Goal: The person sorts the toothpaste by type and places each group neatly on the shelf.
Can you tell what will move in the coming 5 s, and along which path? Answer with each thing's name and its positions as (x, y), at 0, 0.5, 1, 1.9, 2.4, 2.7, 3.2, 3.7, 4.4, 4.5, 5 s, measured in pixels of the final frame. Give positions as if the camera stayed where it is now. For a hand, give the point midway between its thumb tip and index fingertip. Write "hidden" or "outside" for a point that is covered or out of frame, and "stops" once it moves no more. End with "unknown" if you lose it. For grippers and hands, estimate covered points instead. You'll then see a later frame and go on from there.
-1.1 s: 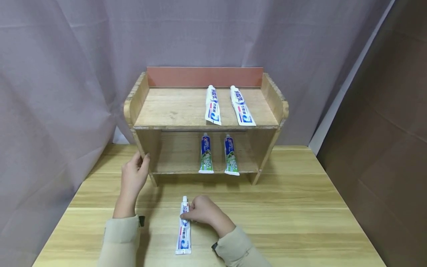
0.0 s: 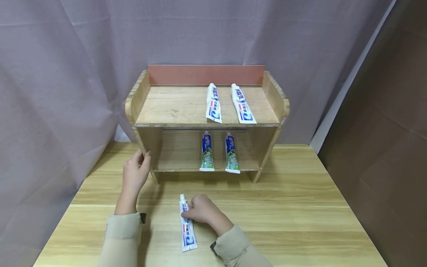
white and blue toothpaste tube: (186, 223) (186, 223) (187, 223) (186, 217) (185, 214) (186, 213) (186, 209) (184, 199) (181, 191) (181, 190) (179, 181)
right hand: (195, 215) (195, 215) (195, 214) (194, 209) (192, 205) (192, 204) (192, 199) (190, 190) (188, 182) (187, 181) (186, 173)

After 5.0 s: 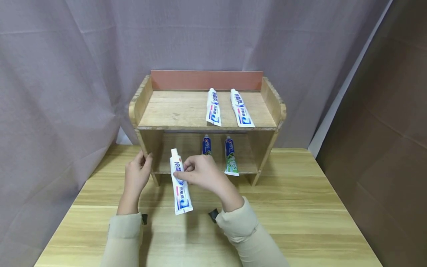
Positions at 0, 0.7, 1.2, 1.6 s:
white and blue toothpaste tube: (179, 182) (178, 154) (175, 109) (176, 106)
right hand: (186, 174) (184, 146) (182, 104) (184, 99)

